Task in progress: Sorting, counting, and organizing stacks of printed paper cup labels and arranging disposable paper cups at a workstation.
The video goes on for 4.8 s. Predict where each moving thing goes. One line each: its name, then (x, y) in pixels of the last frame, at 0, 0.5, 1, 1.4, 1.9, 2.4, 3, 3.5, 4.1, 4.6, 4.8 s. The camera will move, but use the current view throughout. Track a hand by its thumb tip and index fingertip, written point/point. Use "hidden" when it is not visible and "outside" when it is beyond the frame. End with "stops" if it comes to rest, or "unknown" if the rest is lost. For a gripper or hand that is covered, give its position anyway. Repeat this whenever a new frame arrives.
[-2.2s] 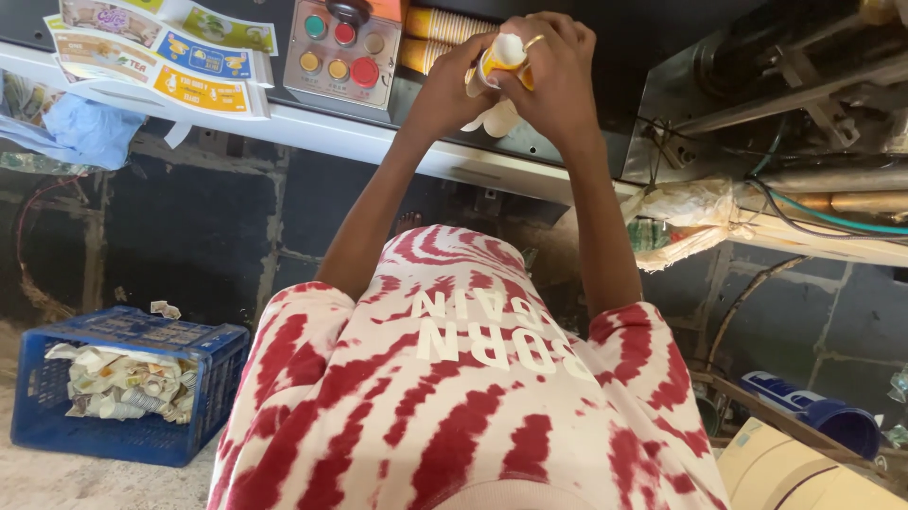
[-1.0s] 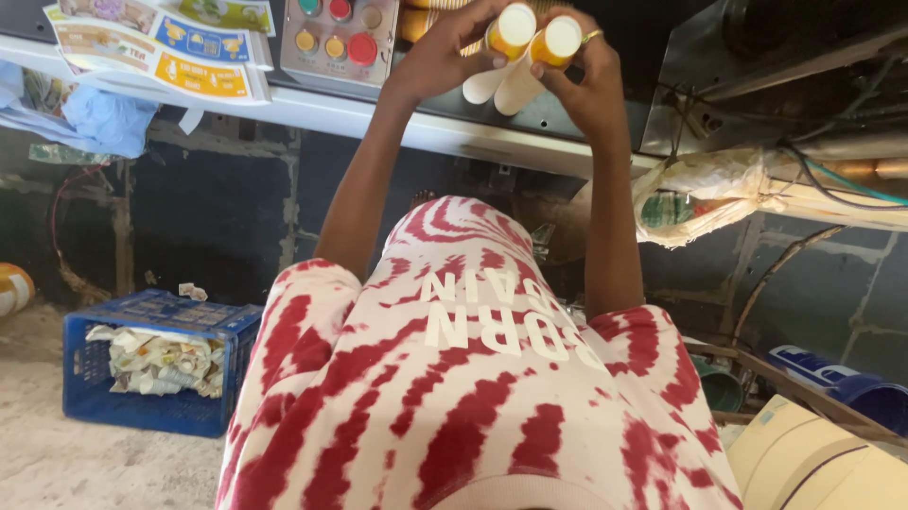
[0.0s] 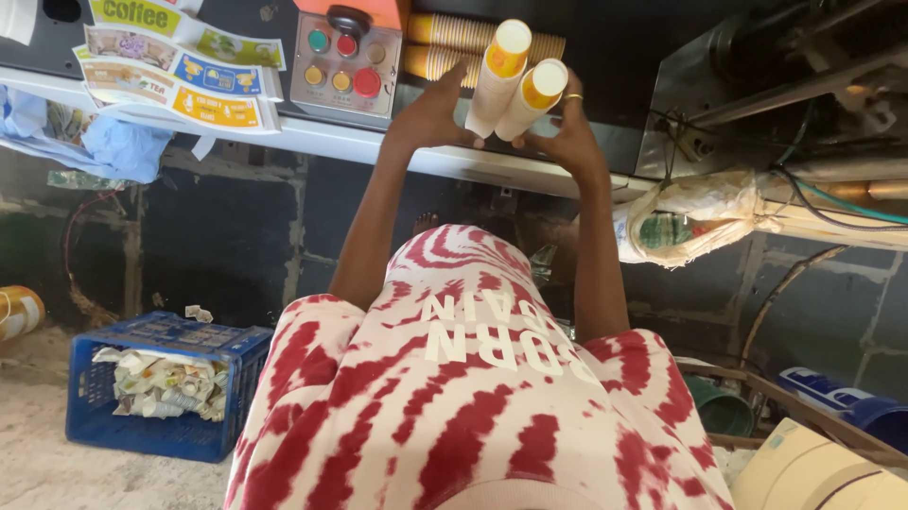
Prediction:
stack of yellow paper cups: (498, 78) (502, 88) (502, 86) (492, 86) (481, 55) (484, 57) (482, 34) (480, 42) (476, 25) (424, 196) (424, 196)
stack of yellow paper cups: (532, 99) (531, 101) (538, 93) (535, 87) (522, 74) (495, 23) (489, 1) (486, 5) outside (534, 170) (534, 170)
left hand: (480, 145)/(467, 57) (518, 79)/(517, 33) (515, 97)/(511, 44) (549, 109)/(572, 27) (535, 89)/(528, 27) outside (432, 52)/outside (417, 61)/(424, 1) (434, 59)/outside (177, 168)/(138, 165) (110, 152)/(81, 137)
right hand: (512, 142)/(556, 71) (526, 100)/(551, 63) (520, 100)/(555, 62) (480, 124)/(562, 84) (465, 106)/(506, 91) (535, 89)/(565, 8) (529, 73)/outside (577, 1)/(553, 22) (587, 19)/(566, 26) (354, 187)/(357, 181) (247, 218)/(248, 194)

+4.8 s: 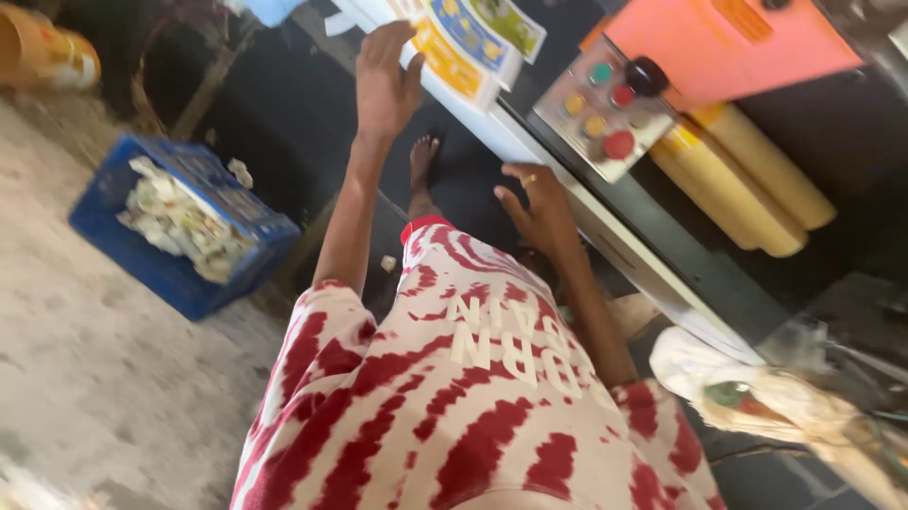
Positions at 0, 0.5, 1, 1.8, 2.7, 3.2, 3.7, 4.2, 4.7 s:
bunch of yellow, blue and green cup labels: (471, 34) (485, 121) (482, 141) (450, 145) (439, 181) (517, 153) (512, 184) (541, 177) (515, 117)
left hand: (420, 55)/(412, 29) (462, 49)/(467, 10) (448, 49)/(450, 16) (439, 34)/outside (456, 55)/(468, 9) (444, 167)/(481, 117) (508, 165)/(519, 136) (485, 84)/(486, 103) (493, 128)/(518, 90)
right hand: (501, 189)/(513, 167) (457, 159)/(502, 100) (478, 141)/(489, 145) (462, 162)/(460, 170) (458, 219)/(454, 207) (525, 209)/(528, 190) (462, 163)/(491, 147) (493, 204)/(493, 194) (490, 140)/(543, 112)

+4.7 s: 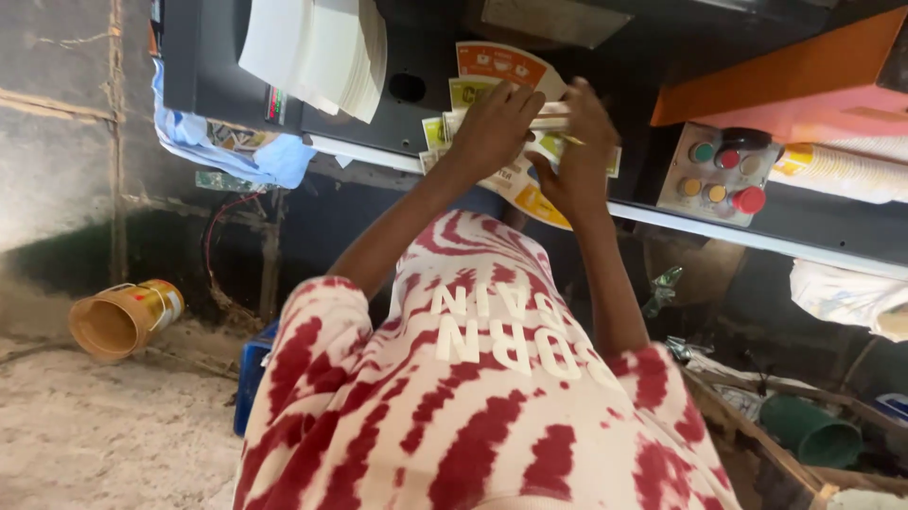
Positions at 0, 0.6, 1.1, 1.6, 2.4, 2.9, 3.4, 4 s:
bunch of yellow, blue and green cup labels: (546, 116) (523, 123) (512, 116) (300, 46) (289, 46) stops
left hand: (529, 139)/(535, 94) (482, 134)/(500, 89) (474, 142)/(479, 105) (324, 91)/(318, 59) (358, 107)/(339, 97) (524, 120)/(529, 86) (535, 110)/(542, 72) (539, 123)/(550, 84)
right hand: (538, 148)/(574, 96) (541, 146)/(556, 107) (560, 115)/(556, 91) unknown

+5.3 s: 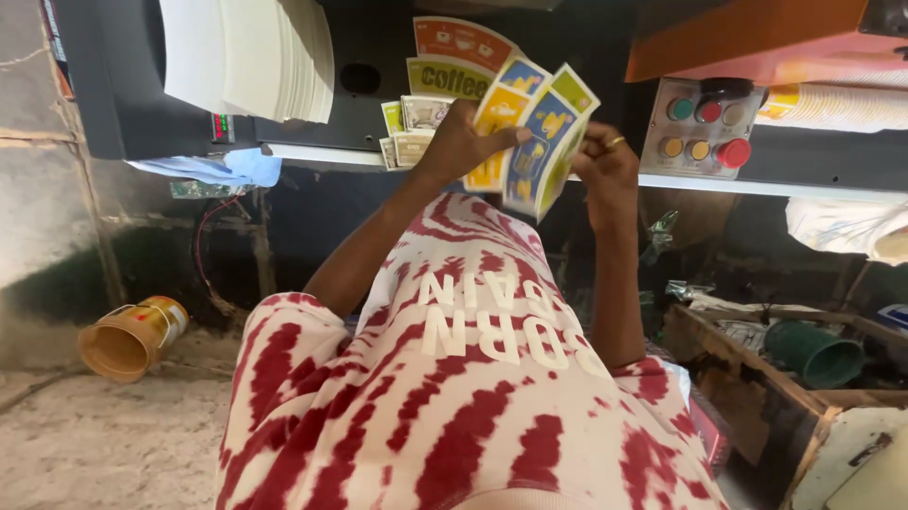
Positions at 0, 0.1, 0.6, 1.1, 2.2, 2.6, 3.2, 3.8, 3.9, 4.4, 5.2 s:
thin bunch of yellow, blue and green cup labels: (531, 135) (522, 114) (454, 111) (530, 136) (500, 97) (486, 104) (512, 121) (472, 157) (463, 150) (459, 104) (388, 121)
left hand: (520, 127)/(516, 111) (515, 117)/(510, 101) (458, 77)/(475, 92) (508, 101)/(511, 116) (508, 81)/(492, 64) (480, 79)/(477, 71) (501, 92)/(501, 79) (472, 125)/(464, 79) (468, 126)/(452, 77) (407, 103)/(401, 99) (358, 72)/(349, 38)
right hand: (606, 140)/(589, 132) (590, 131)/(592, 133) (591, 109)/(616, 92) (539, 118)/(537, 103) (535, 70)/(543, 65) (551, 64)/(559, 65) (509, 107)/(504, 113) (504, 162)/(497, 153) (486, 173)/(486, 154) (493, 97)/(501, 78) (390, 118)/(374, 84)

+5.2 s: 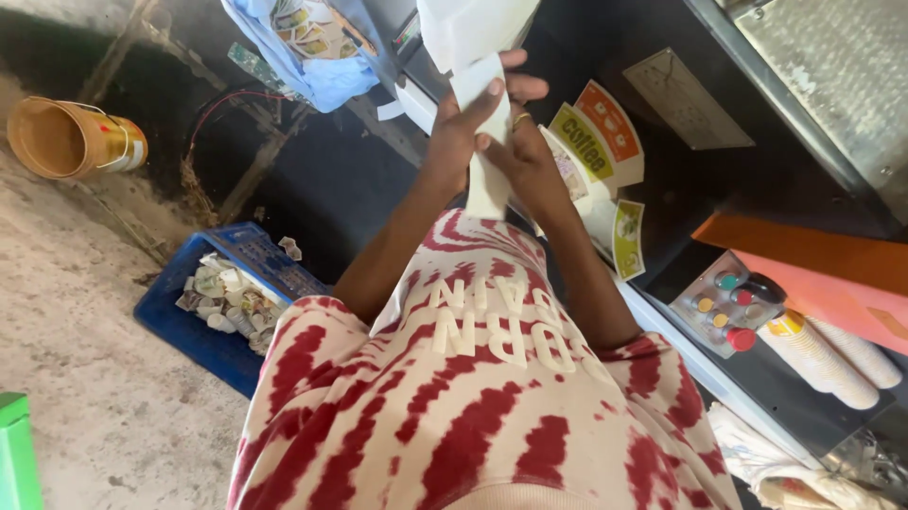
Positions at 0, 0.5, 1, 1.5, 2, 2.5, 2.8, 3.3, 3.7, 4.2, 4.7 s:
thin bunch of yellow, blue and green cup labels: (485, 136) (445, 115) (481, 54) (455, 21) stops
single green cup label: (629, 238) (629, 238) (629, 238) (629, 238) (555, 130) (497, 44) (480, 38) hidden hidden hidden hidden
bunch of beige and purple cup labels: (565, 173) (565, 173) (565, 173) (565, 173) (565, 173) (565, 173) (565, 173) (522, 162) (499, 154) (498, 174) (513, 149)
bunch of green and orange coffee cup labels: (596, 135) (596, 135) (596, 135) (596, 135) (596, 135) (596, 135) (596, 135) (582, 126) (564, 141) (551, 206) (553, 193)
left hand: (492, 82)/(502, 48) (463, 83)/(458, 31) (426, 91)/(407, 47) (481, 103)/(498, 74) (555, 203)/(575, 176) (474, 140)/(471, 106) (470, 153)/(467, 142) (520, 183)/(519, 179) (506, 167)/(504, 155) (497, 184)/(496, 172) (503, 182)/(503, 164)
right hand: (489, 135)/(492, 98) (450, 196)/(475, 129) (521, 41)/(533, 44) (588, 169)/(608, 166) (623, 255)/(625, 251) (523, 28)/(546, 37) (540, 30)/(556, 45) (588, 141)/(606, 135) (557, 162)/(595, 163) (536, 223)/(560, 229) (519, 219)/(531, 214)

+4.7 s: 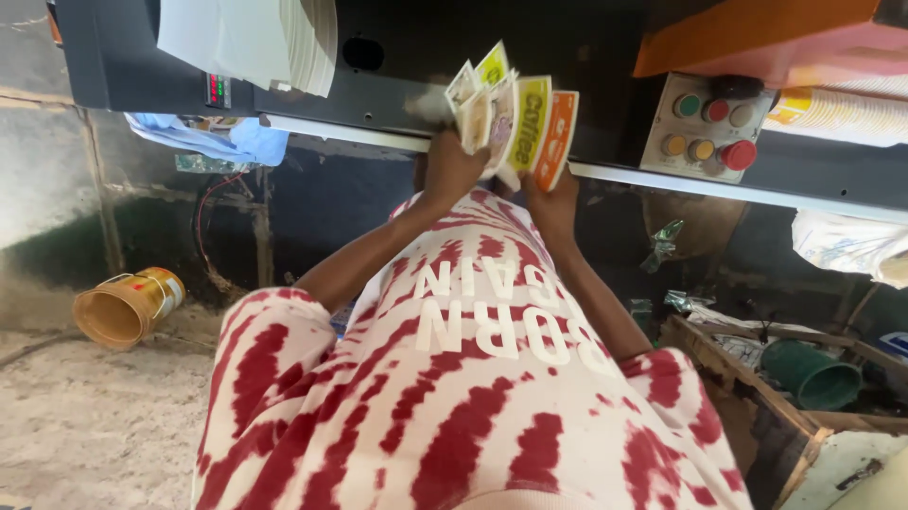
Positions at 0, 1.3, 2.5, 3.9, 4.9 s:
bunch of beige and purple cup labels: (482, 116) (478, 110) (490, 102) (463, 96) (388, 38)
bunch of green and orange coffee cup labels: (543, 132) (562, 76) stops
left hand: (490, 149)/(481, 133) (475, 124)/(475, 105) (505, 109)/(503, 97) (437, 118)/(448, 78) (348, 122)/(338, 94)
right hand: (526, 174)/(534, 162) (551, 126)/(607, 87) (519, 107)/(530, 66) (486, 119)/(491, 81) (484, 53)/(465, 33)

